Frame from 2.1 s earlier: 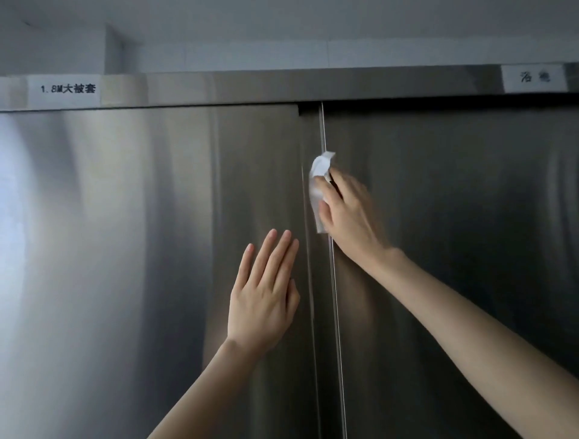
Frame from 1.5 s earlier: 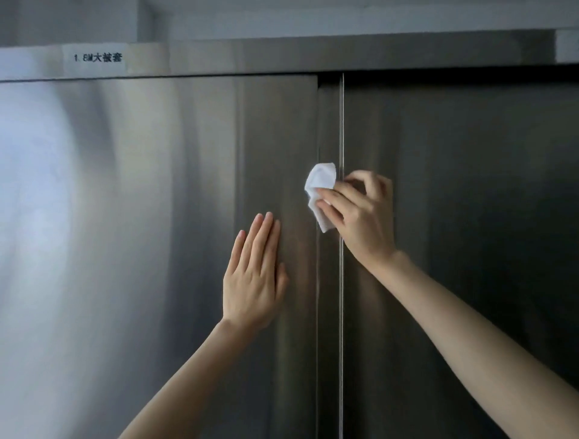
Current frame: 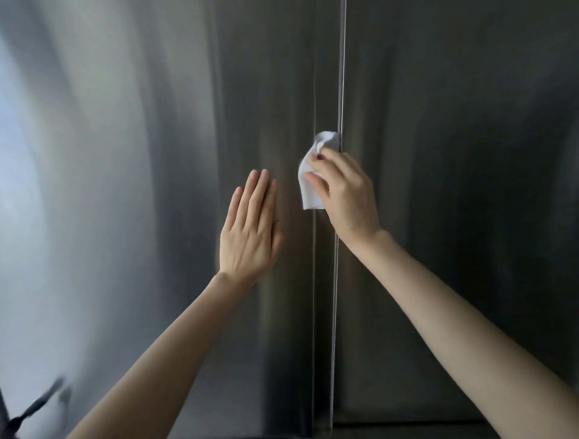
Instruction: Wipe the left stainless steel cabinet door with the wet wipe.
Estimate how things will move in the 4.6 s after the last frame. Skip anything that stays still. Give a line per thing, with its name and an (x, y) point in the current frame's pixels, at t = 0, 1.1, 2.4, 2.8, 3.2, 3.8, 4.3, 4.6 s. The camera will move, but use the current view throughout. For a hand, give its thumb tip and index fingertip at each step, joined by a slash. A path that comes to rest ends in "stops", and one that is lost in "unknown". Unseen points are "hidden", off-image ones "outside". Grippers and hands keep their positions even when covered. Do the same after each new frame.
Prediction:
white wet wipe: (315, 170) (316, 368) (336, 372) (331, 363) (327, 396) (338, 394) (337, 390) (331, 394)
left hand: (272, 215)/(268, 176) (273, 336)/(283, 302) (281, 360)/(292, 330) (337, 374)/(327, 369) (310, 362)/(319, 374) (299, 359)/(305, 358) (326, 352)/(328, 358) (320, 357)/(324, 362)
right hand: (314, 168)/(315, 161) (319, 371)/(313, 365) (339, 379)/(338, 381) (337, 386)/(331, 371) (341, 381)/(347, 367) (351, 357)/(354, 363) (339, 384)/(343, 377) (339, 375)/(341, 381)

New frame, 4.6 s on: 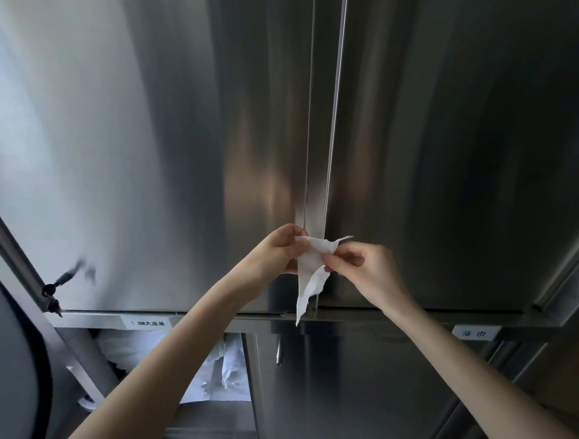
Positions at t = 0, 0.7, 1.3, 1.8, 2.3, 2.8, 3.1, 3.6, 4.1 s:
white wet wipe: (313, 270) (320, 258) (320, 239) (320, 191) (328, 112) (320, 103) (328, 132) (326, 135) (331, 119)
left hand: (306, 241)/(309, 244) (293, 239)/(293, 242) (284, 227)/(274, 231) (289, 206)/(294, 181) (278, 153)/(285, 117) (274, 119)/(284, 98) (306, 134)/(317, 113) (281, 146)/(289, 115) (280, 134)/(286, 95)
right hand: (322, 256)/(324, 261) (368, 232)/(367, 242) (377, 213)/(373, 216) (316, 200)/(320, 179) (322, 120)/(328, 95) (327, 84)/(324, 76) (325, 122)/(324, 104) (328, 121)/(329, 114) (318, 114)/(324, 99)

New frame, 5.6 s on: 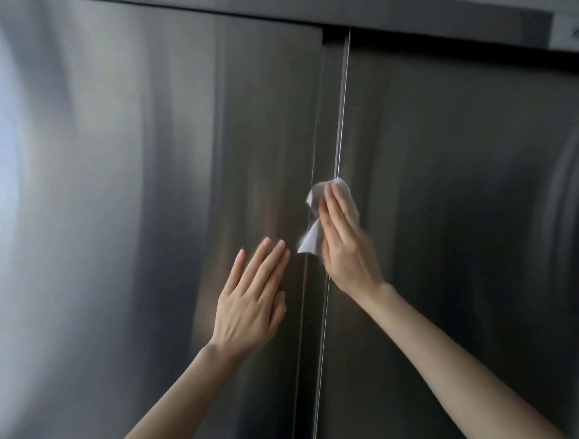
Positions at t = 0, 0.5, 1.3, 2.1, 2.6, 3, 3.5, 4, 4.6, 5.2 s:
white wet wipe: (323, 210) (325, 170) (333, 91) (319, 275) (315, 342) outside outside outside outside (575, 325)
left hand: (278, 285)/(283, 247) (285, 269)/(285, 231) (285, 214)/(284, 176) (278, 257)/(276, 221) (270, 394)/(270, 354) outside outside outside (454, 425)/(474, 378) (526, 340)/(523, 303)
right hand: (325, 226)/(326, 197) (329, 191)/(331, 157) (340, 101)/(338, 71) (308, 297)/(318, 261) (311, 361)/(313, 329) outside outside outside outside outside/(573, 322)

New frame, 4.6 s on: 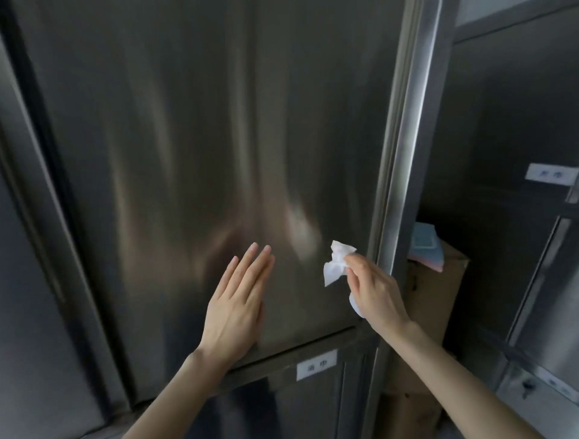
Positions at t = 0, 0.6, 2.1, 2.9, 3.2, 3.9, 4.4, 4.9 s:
white wet wipe: (340, 268) (359, 191) (398, 41) outside outside outside (387, 113) (376, 197)
left hand: (246, 297)/(265, 254) (321, 212)/(321, 179) (343, 118)/(342, 83) (350, 41)/outside (355, 22)/outside (355, 54)/(361, 9) (345, 141)/(351, 106) (332, 209)/(349, 182)
right hand: (347, 264)/(345, 257) (366, 193)/(359, 190) (387, 62)/(391, 36) outside outside (410, 9)/outside (382, 148)/(385, 113) (376, 225)/(372, 197)

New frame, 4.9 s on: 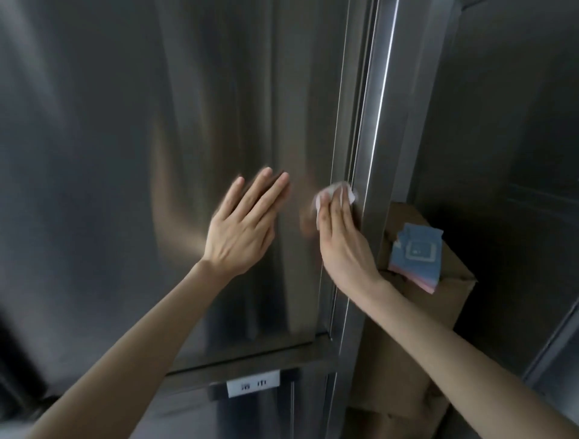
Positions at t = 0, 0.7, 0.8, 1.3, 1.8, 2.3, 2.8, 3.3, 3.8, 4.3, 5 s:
white wet wipe: (334, 198) (321, 320) (318, 337) (321, 312) (320, 336) (319, 326) (331, 237) (350, 64) outside outside outside
left hand: (265, 211)/(286, 178) (260, 244)/(276, 214) (262, 244)/(277, 214) (266, 247)/(276, 214) (273, 254)/(278, 218) (274, 266)/(285, 232) (283, 190)/(292, 150) (278, 114)/(283, 62) (290, 56)/outside outside outside
right hand: (330, 234)/(330, 198) (327, 339)/(319, 315) (329, 354)/(317, 335) (298, 333)/(317, 303) (299, 348)/(318, 339) (279, 330)/(320, 310) (303, 257)/(320, 226) (341, 106)/(348, 43) outside outside outside

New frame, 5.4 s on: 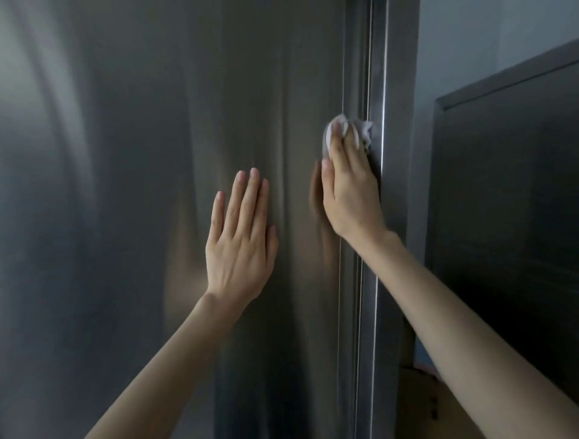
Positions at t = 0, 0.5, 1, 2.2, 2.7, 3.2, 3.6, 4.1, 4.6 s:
white wet wipe: (346, 134) (342, 395) outside outside outside outside outside outside outside
left hand: (267, 219)/(258, 176) (281, 404)/(286, 361) outside unknown
right hand: (326, 157)/(336, 125) (339, 429)/(333, 391) outside outside outside outside outside outside outside

